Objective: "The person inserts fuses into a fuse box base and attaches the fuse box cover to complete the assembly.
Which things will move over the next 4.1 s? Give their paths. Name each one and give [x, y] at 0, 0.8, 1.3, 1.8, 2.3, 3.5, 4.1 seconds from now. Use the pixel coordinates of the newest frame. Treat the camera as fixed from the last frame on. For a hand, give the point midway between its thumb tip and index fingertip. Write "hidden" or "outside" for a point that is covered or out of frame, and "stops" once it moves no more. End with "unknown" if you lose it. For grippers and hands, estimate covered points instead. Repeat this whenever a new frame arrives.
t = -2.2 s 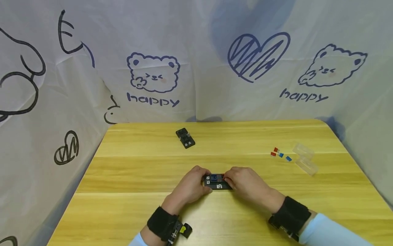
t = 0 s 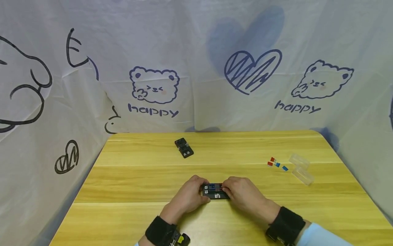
clear plastic fuse box cover: [303, 176] [303, 176] [303, 176] [303, 176] [303, 176] [300, 176] [290, 173]
right hand: [220, 185] [220, 185] [223, 186] [241, 174] [268, 169] [300, 179] [289, 174]

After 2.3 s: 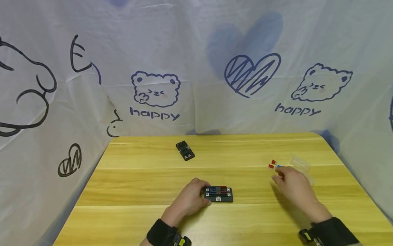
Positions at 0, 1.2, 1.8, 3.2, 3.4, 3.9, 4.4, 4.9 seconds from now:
clear plastic fuse box cover: [309, 179] [301, 178] [291, 175] [220, 183] [218, 184] [217, 188] stops
left hand: [209, 191] [209, 191] [209, 191] [208, 191] [208, 190] [207, 190] [210, 187] [209, 183]
right hand: [269, 171] [301, 181] [290, 176] [222, 181] [220, 182] stops

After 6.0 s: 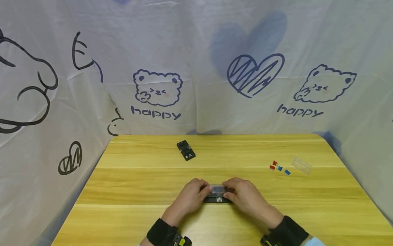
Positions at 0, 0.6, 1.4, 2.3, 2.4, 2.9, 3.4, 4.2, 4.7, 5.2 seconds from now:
black fuse box base: [219, 197] [219, 196] [202, 190] [182, 188] stops
black fuse box base: [186, 150] [186, 150] [186, 150] [186, 150] [186, 150] [186, 150] [186, 150] [186, 150] [188, 149] [199, 155]
clear plastic fuse box cover: [219, 191] [218, 189] [201, 183] [181, 180] stops
left hand: [209, 184] [210, 191] [193, 184] [175, 181] [175, 181] [178, 179] [169, 177] [182, 147] [188, 151] [199, 158]
right hand: [220, 186] [221, 185] [232, 180] [232, 180] [232, 180] [232, 179] [231, 180] [231, 183] stops

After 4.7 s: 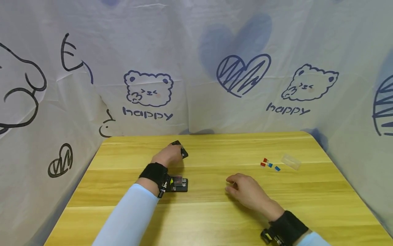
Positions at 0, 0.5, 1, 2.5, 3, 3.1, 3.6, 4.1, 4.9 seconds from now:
black fuse box base: [180, 149] [192, 154] [206, 160] [225, 185] stops
left hand: [180, 150] [191, 157] [201, 159] [211, 180] stops
right hand: [223, 181] [223, 182] [222, 182] [230, 182] [230, 183] [230, 183] [242, 168] [264, 160] [263, 163]

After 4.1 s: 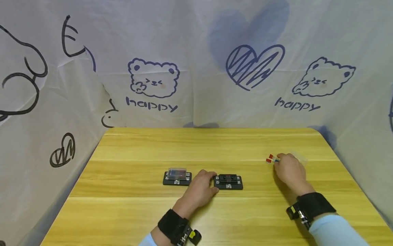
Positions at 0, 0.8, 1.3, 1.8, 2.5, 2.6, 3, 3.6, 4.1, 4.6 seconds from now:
blue blade fuse: [276, 161] [275, 161] [275, 161] [275, 162] [259, 160] [256, 159] [245, 164] [228, 170] [223, 173] [223, 174]
right hand: [270, 157] [269, 160] [269, 161] [269, 161] [256, 159] [252, 159] [239, 164] [225, 168] [221, 169] [220, 171]

